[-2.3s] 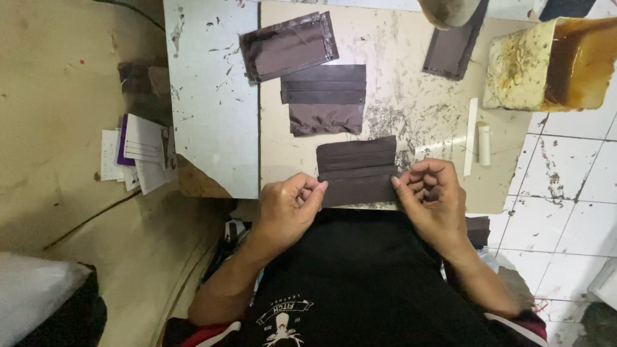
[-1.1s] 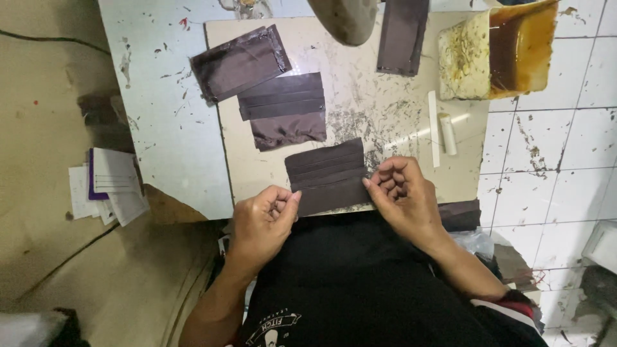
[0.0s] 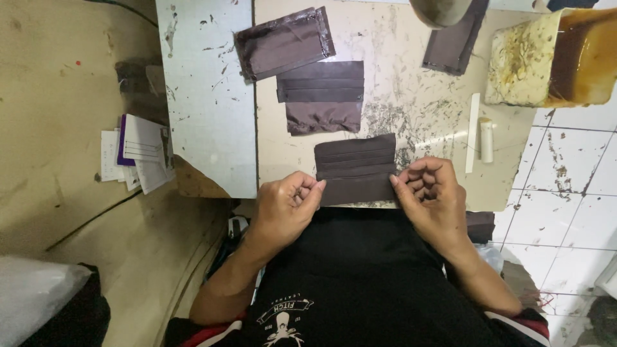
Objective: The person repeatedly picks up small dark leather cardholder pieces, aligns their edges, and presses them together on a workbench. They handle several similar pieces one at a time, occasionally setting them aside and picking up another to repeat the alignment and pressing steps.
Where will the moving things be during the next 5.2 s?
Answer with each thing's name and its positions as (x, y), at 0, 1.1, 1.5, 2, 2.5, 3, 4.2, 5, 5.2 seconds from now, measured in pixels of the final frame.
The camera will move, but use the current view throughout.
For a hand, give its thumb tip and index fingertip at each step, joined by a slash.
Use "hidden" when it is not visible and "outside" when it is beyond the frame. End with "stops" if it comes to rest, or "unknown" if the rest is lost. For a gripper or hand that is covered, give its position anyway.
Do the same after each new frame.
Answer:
left hand: (319, 188)/(316, 195) (322, 184)/(319, 193) (322, 184)/(318, 195) (323, 186)/(318, 192) (319, 186)/(317, 192) (322, 185)/(316, 192) (324, 181)/(317, 191) (328, 197)/(327, 180) (331, 195)/(328, 175)
right hand: (395, 180)/(415, 168) (396, 180)/(414, 167) (396, 181)/(414, 167) (395, 179)/(413, 165) (395, 179)/(413, 167) (395, 177)/(414, 165) (394, 183)/(392, 181) stops

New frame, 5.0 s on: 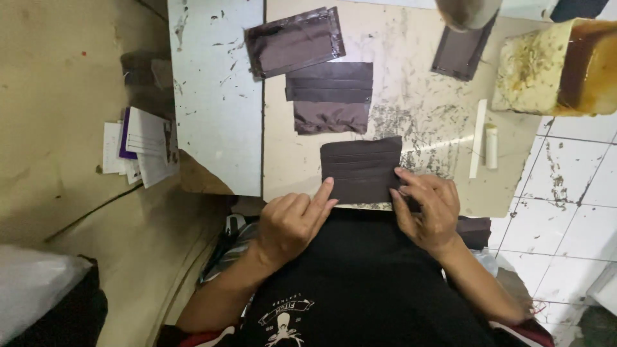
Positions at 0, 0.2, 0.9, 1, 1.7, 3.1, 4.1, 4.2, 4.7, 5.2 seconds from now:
right hand: (391, 188)/(400, 191) (392, 187)/(398, 190) (412, 184)/(420, 185) (416, 185)/(423, 185) (401, 197)/(402, 189) (403, 198)/(402, 191) (400, 200)/(401, 190) (400, 202)/(401, 191) (402, 205)/(403, 193) (397, 198)/(399, 188)

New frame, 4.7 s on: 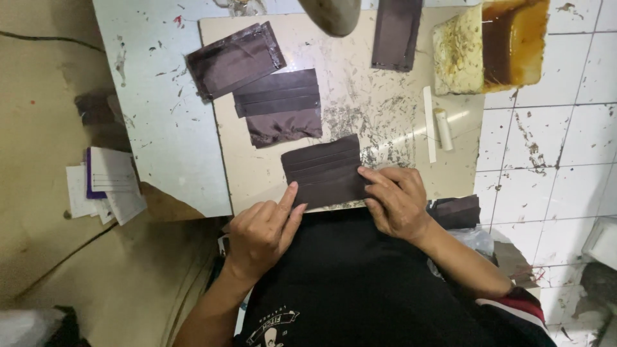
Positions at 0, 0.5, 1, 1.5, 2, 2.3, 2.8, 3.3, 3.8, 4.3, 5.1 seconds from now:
dark leather cardholder assembly: (324, 173) (321, 174) (325, 177) (329, 180) (328, 177) (327, 175) (341, 187) (318, 172) (323, 179) (317, 185) (312, 203)
left hand: (303, 208)/(298, 186) (300, 207)/(293, 183) (313, 164)/(311, 140) (320, 162)/(318, 158) (320, 161)/(318, 145) (320, 158)/(319, 146) (332, 169)/(334, 169) (344, 216)/(344, 194) (329, 201)/(317, 169) (265, 199)/(258, 184) (252, 212)/(236, 185)
right hand: (363, 200)/(363, 188) (358, 194)/(359, 184) (390, 177)/(386, 172) (378, 178)/(381, 172) (362, 193)/(360, 180) (360, 190)/(359, 178) (386, 183)/(381, 177) (360, 184)/(355, 170) (346, 171)/(339, 159) (313, 101)/(303, 83) (265, 135)/(239, 73)

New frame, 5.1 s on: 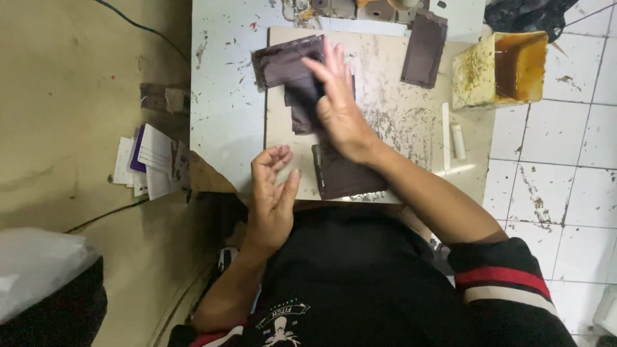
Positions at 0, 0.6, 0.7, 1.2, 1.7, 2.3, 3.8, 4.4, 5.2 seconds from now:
dark leather cardholder assembly: (347, 173) (362, 166) (364, 165) (415, 183) (615, 173) (469, 145) hidden hidden hidden
leather card-slot panel with lining: (307, 106) (307, 106) (307, 106) (307, 106) (307, 106) (307, 106) (307, 106) (307, 106) (323, 98)
brown lined pocket piece with glued edges: (287, 61) (287, 61) (287, 61) (287, 61) (287, 61) (287, 61) (299, 42) (386, 141) (388, 47)
left hand: (295, 174)/(283, 152) (330, 167)/(312, 134) (336, 163)/(318, 127) (381, 167)/(370, 114) (461, 185)/(475, 151) (438, 163)/(445, 136) (308, 64)/(314, 60) (363, 153)/(377, 142) (340, 144)/(342, 127)
right hand: (324, 101)/(305, 59) (348, 151)/(347, 101) (365, 147)/(353, 93) (401, 178)/(430, 102) outside (457, 148)/(466, 148) (390, 102)/(394, 83) (407, 146)/(415, 135) (407, 75)/(405, 66)

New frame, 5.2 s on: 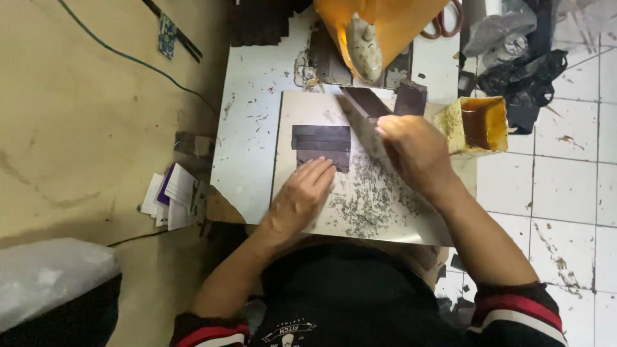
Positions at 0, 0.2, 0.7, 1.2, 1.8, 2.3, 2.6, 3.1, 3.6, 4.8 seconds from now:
leather card-slot panel with lining: (321, 147) (326, 158) (341, 181) (346, 185) (348, 189) (342, 188) stops
brown lined pocket piece with glued edges: (366, 109) (358, 111) (359, 119) (350, 121) stops
brown lined leather pocket piece: (410, 101) (410, 101) (410, 101) (410, 101) (410, 111) (397, 195) (355, 229) (345, 210) stops
left hand: (332, 185)/(334, 171) (338, 200)/(339, 184) (353, 223)/(354, 210) (338, 155)/(350, 134) (339, 192)/(341, 164) (364, 240)/(363, 204) (325, 232)/(320, 230) (316, 208)/(313, 217) stops
right hand: (379, 128)/(377, 122) (378, 143)/(367, 132) (361, 151)/(360, 139) (369, 154)/(363, 141) (409, 142)/(406, 135) (426, 209)/(451, 201) (392, 229)/(414, 221) (376, 198)/(393, 188) stops

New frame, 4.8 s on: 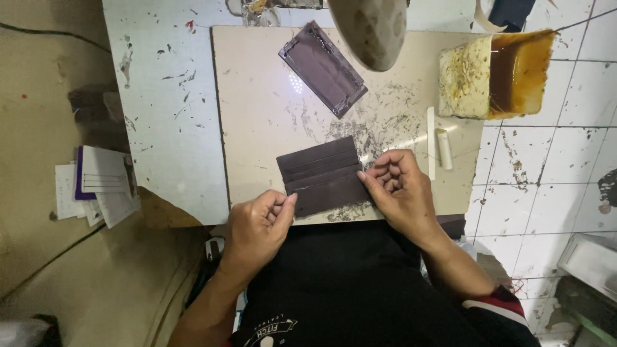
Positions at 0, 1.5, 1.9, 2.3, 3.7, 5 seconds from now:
left hand: (290, 200)/(288, 212) (292, 199)/(285, 210) (291, 199)/(287, 209) (293, 201)/(288, 211) (293, 196)/(284, 213) (301, 208)/(293, 188)
right hand: (363, 175)/(381, 163) (361, 175)/(380, 163) (362, 174)/(381, 161) (363, 174)/(381, 162) (355, 195)/(360, 190) (358, 197)/(362, 191)

